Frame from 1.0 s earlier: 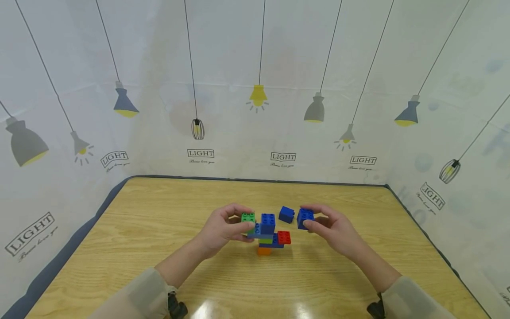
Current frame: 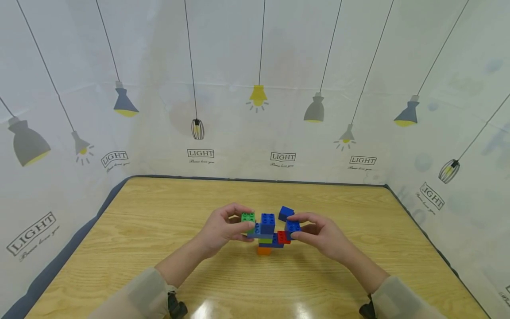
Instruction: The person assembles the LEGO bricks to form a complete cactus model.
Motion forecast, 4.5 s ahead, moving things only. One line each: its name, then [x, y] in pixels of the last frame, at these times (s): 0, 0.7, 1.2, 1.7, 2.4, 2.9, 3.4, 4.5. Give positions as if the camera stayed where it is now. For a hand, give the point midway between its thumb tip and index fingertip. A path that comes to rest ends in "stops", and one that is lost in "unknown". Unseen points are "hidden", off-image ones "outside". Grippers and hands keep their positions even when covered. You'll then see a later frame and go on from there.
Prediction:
right hand: [290, 223] [288, 222] [289, 223] [288, 223] [289, 222] [290, 222] [304, 216] [295, 202]

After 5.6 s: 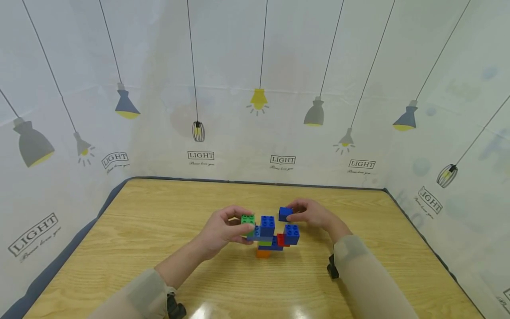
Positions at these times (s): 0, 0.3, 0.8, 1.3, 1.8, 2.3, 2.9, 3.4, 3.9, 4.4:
blue square LEGO brick: [285, 214] [287, 213] [295, 207] [302, 208] [303, 208] [295, 208] [283, 208] [272, 212] stops
right hand: [285, 210] [287, 209] [294, 204] [301, 204] [300, 203] [292, 204] [280, 204] [268, 208] stops

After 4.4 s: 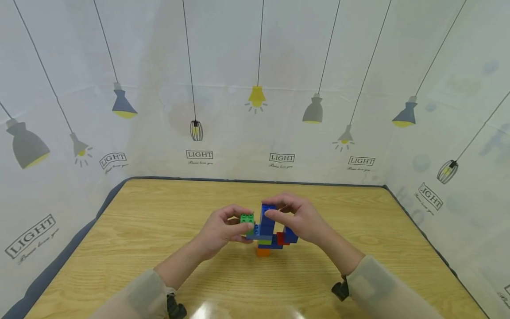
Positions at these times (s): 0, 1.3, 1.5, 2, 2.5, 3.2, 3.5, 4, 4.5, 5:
left hand: [254, 218] [254, 217] [254, 217] [253, 217] [254, 218] [250, 215] [242, 216] [239, 220] [243, 223] [248, 221]
right hand: [266, 206] [265, 206] [265, 207] [265, 206] [265, 206] [276, 202] [292, 208] [302, 222] [295, 228] [291, 228]

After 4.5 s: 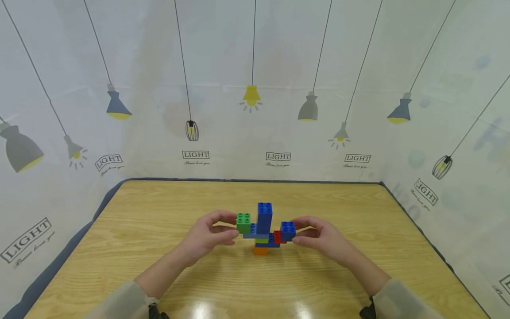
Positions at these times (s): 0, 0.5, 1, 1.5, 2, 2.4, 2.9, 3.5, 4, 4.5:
multicolored LEGO cactus model: [262, 237] [263, 237] [263, 236] [263, 231] [263, 228] [262, 225] [263, 224] [261, 222] [261, 222] [261, 228]
blue square LEGO brick: [288, 231] [289, 231] [289, 230] [289, 222] [288, 219] [288, 217] [288, 217] [283, 216] [282, 217] [282, 223]
blue square LEGO brick: [265, 213] [266, 212] [266, 209] [263, 197] [264, 192] [262, 190] [263, 191] [261, 193] [261, 196] [260, 205]
left hand: [240, 222] [244, 220] [245, 218] [243, 207] [245, 209] [244, 206] [246, 206] [245, 206] [245, 208] [246, 214]
right hand: [291, 226] [287, 227] [285, 225] [285, 219] [285, 215] [285, 216] [286, 216] [282, 214] [281, 214] [281, 221]

